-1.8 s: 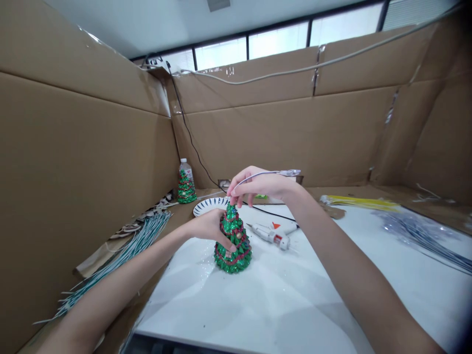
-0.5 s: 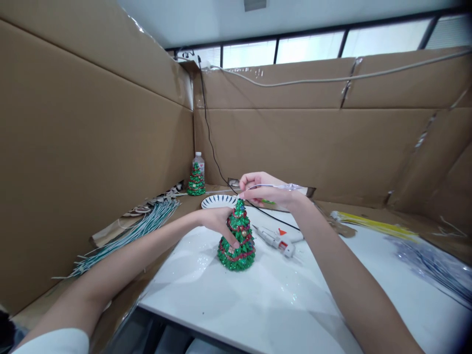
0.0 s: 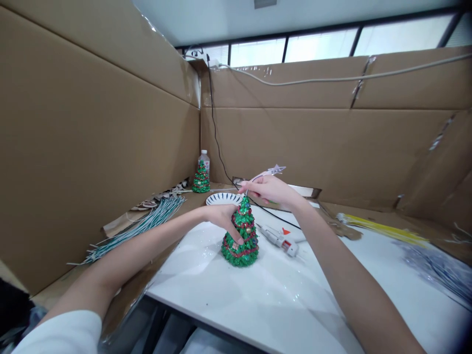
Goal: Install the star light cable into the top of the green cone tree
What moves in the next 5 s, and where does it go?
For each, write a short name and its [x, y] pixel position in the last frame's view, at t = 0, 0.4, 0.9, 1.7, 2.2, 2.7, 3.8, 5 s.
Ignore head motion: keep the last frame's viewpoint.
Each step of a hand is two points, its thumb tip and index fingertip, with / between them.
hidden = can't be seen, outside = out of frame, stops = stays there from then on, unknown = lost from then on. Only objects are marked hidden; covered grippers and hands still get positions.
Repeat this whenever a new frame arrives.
decorated green cone tree: [241, 236] [241, 237] [241, 237] [241, 236] [241, 237] [241, 235] [240, 216] [206, 170]
clear star light with cable: [276, 170] [289, 181] [269, 163] [278, 175] [261, 163] [264, 156] [243, 166] [178, 119]
left hand: [240, 246]/[246, 233] [241, 246]/[245, 233] [240, 244]/[243, 229] [239, 243]/[243, 226] [240, 246]/[244, 232] [249, 228]/[250, 215] [248, 207]/[253, 183] [197, 152]/[200, 139]
right hand: [240, 183]/[241, 195] [239, 192]/[248, 189] [244, 173]/[241, 186] [238, 183]/[247, 186] [245, 178]/[245, 188] [247, 168]/[243, 173] [246, 163]/[238, 160] [233, 215]/[231, 216]

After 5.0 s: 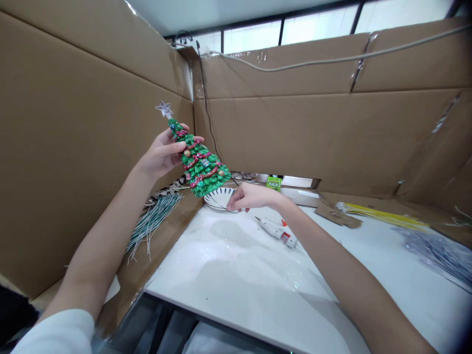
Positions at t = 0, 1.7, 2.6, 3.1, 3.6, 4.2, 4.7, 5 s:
decorated green cone tree: [199, 164] [231, 229] [230, 230] [230, 229] [230, 229] stops
clear star light with cable: [164, 110] [234, 185] [232, 184] [233, 183] [233, 182] [232, 184] stops
left hand: [188, 145]/[191, 131] [228, 229]/[247, 208] [228, 224]/[245, 204] [226, 226]/[239, 206] [226, 225]/[239, 205] [228, 223]/[247, 203] [226, 219]/[241, 203] [223, 186]/[228, 178]
right hand: [230, 209]/[229, 210] [236, 206]/[234, 207] [240, 186]/[241, 193] [248, 183]/[247, 188] [241, 172]/[232, 166] [234, 181]/[233, 185] [232, 180]/[231, 185] [230, 180]/[229, 182]

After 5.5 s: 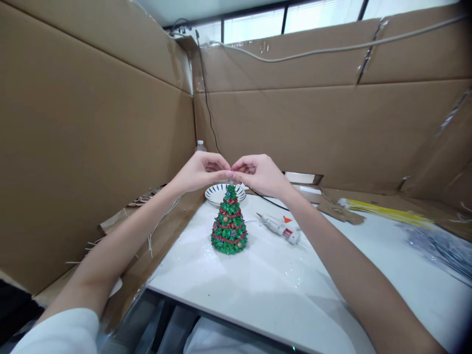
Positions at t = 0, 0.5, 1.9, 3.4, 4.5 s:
white hot glue gun: [283, 229] [283, 229] [283, 229] [276, 210] [271, 210]
left hand: [235, 176]/[232, 175] [212, 156]/[208, 164] [233, 176]/[233, 174] stops
right hand: [230, 177]/[231, 175] [232, 175]/[232, 176] [297, 215]/[283, 208] [277, 197]/[282, 198] [280, 207]/[279, 204]

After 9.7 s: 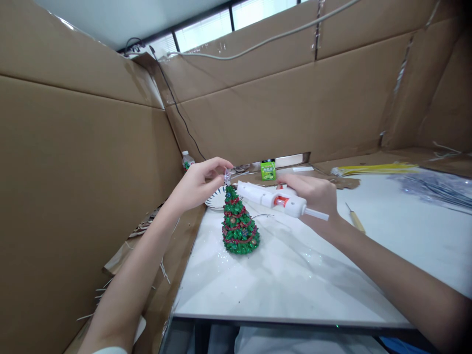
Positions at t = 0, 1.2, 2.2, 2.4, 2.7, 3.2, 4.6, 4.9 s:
right hand: [281, 193]/[280, 190] [281, 192]/[279, 187] [283, 192]/[279, 188] [283, 193]/[280, 189] [282, 193]/[280, 189] [282, 193]/[279, 188] [286, 190]/[285, 189] [287, 191]/[290, 189]

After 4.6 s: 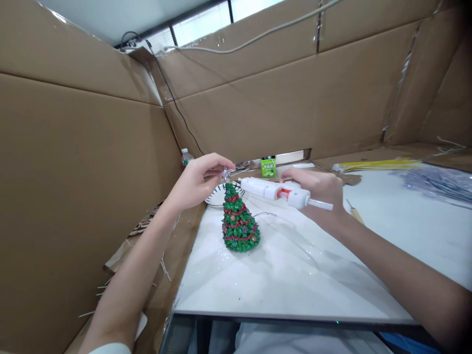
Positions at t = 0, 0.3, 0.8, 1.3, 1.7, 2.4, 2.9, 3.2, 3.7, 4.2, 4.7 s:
white hot glue gun: [279, 192] [278, 188] [279, 183] [285, 188] [284, 213] [289, 210] stops
left hand: [219, 177]/[236, 171] [217, 177]/[235, 171] [217, 177]/[235, 171] [218, 176]/[234, 170] [219, 176]/[233, 172] [223, 177]/[233, 170] [225, 175]/[233, 170] [226, 173]/[230, 166] [225, 174]/[225, 175] [227, 176]/[224, 178] [229, 177]/[225, 178]
right hand: [287, 187]/[285, 185] [287, 188]/[291, 186] [274, 189]/[283, 191] [299, 191]/[298, 186] [304, 210]/[293, 203] [255, 168]/[250, 166] [231, 175]/[230, 172] [230, 176]/[230, 173] [230, 175]/[230, 173] [228, 178]/[230, 174] [228, 176]/[224, 168]

